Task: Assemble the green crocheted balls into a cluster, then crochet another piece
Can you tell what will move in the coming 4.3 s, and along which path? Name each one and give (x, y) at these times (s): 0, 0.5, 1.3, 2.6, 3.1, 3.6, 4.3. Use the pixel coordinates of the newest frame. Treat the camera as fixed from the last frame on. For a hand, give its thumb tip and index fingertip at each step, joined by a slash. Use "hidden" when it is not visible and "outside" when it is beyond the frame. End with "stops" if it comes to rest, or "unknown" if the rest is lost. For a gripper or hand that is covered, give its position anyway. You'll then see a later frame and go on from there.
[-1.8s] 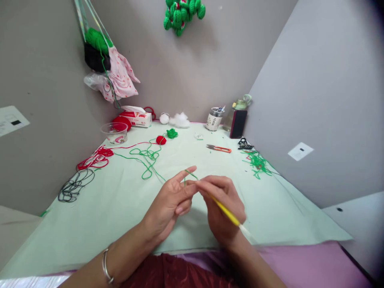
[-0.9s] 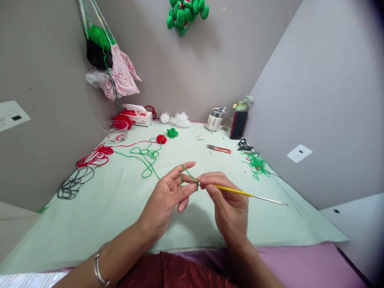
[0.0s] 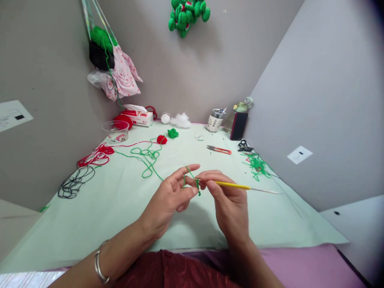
yellow-handled crochet hook: (233, 186) (238, 178) (250, 205) (237, 189) (244, 198) (240, 194) (249, 192)
left hand: (202, 187)/(202, 166) (197, 183)/(200, 167) (200, 184)/(203, 171) (203, 186)/(203, 168) (199, 184)/(199, 167) (203, 188)/(205, 174) (199, 184)/(203, 173)
right hand: (209, 180)/(202, 180) (218, 178)/(206, 183) (216, 192)/(207, 189) (213, 184)/(206, 182) (215, 191)/(205, 189) (215, 187)/(206, 187) (219, 186)/(210, 184)

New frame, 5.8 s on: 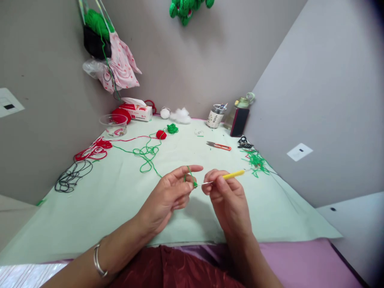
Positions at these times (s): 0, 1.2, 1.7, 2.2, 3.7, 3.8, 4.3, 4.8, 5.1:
yellow-handled crochet hook: (232, 175) (240, 186) (251, 182) (246, 191) (244, 189) (240, 195) (237, 192) (221, 222) (241, 188)
small green crochet piece with trailing yarn: (195, 184) (201, 183) (197, 178) (199, 185) (204, 185) (204, 186) (204, 186) (199, 180) (203, 185)
left hand: (198, 184)/(203, 169) (203, 183)/(205, 169) (200, 180)/(203, 169) (202, 182)/(202, 166) (207, 185)/(208, 171) stops
right hand: (217, 177)/(209, 181) (212, 182)/(205, 180) (222, 179)/(214, 178) (215, 187)/(205, 185) (215, 184)/(207, 182) (210, 188)/(202, 183) (214, 183)/(207, 182) (207, 193)/(199, 188) (219, 184)/(209, 183)

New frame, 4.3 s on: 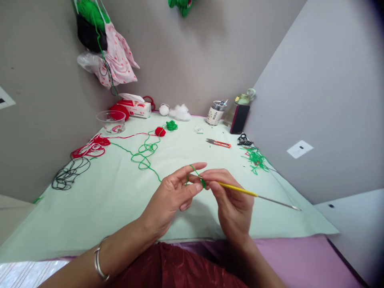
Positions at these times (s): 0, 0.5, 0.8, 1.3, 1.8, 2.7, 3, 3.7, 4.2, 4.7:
yellow-handled crochet hook: (238, 190) (220, 219) (241, 185) (250, 187) (252, 186) (240, 175) (238, 172) (231, 180) (227, 186) (230, 186)
left hand: (205, 182)/(207, 165) (203, 181)/(205, 167) (204, 182)/(208, 169) (204, 179)/(203, 163) (201, 179)/(202, 166) (201, 178)/(204, 171) (196, 179)/(203, 168) (203, 183)/(202, 165) (197, 182)/(196, 158) (195, 178)/(196, 161)
right hand: (214, 181)/(206, 180) (207, 191)/(198, 186) (219, 181)/(209, 180) (223, 179)/(213, 179) (227, 179)/(217, 178) (222, 173)/(213, 176) (225, 171)/(217, 176) (212, 176)/(206, 175) (200, 183)/(205, 181) (203, 180)/(208, 180)

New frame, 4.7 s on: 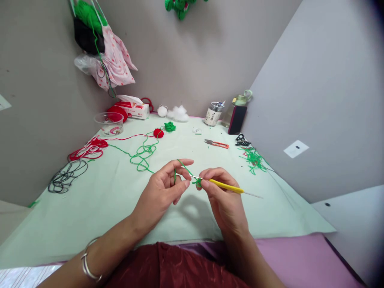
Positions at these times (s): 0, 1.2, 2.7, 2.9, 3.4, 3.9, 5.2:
yellow-handled crochet hook: (227, 186) (226, 195) (226, 196) (226, 191) (227, 198) (221, 185) (226, 194)

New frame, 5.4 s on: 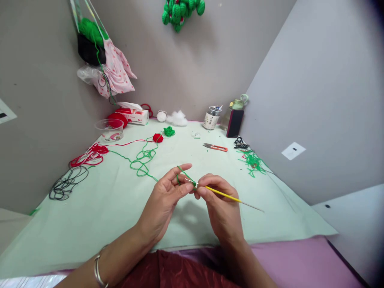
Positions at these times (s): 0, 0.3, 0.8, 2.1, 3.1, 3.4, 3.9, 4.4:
yellow-handled crochet hook: (223, 194) (229, 192) (229, 193) (235, 188) (237, 189) (232, 189) (230, 190) (214, 218)
right hand: (199, 187)/(200, 186) (207, 186)/(201, 184) (205, 186)/(198, 185) (213, 186)/(203, 185) (218, 186)/(207, 183) (211, 184)/(200, 182) (209, 184)/(198, 182) (199, 192)/(189, 187)

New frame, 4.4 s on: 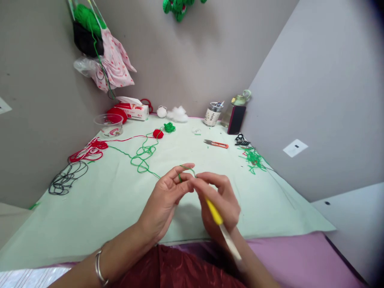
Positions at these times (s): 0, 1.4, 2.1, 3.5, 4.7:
yellow-handled crochet hook: (215, 214) (234, 189) (236, 175) (235, 185) (237, 196)
small green crochet piece with trailing yarn: (194, 176) (197, 182) stops
left hand: (196, 179)/(194, 166) (200, 183)/(201, 169) (197, 182)/(201, 168) (200, 184)/(201, 173) (199, 182)/(197, 166)
right hand: (200, 188)/(190, 183) (208, 183)/(200, 179) (219, 177)/(208, 177) (213, 182)/(203, 179) (213, 186)/(203, 181)

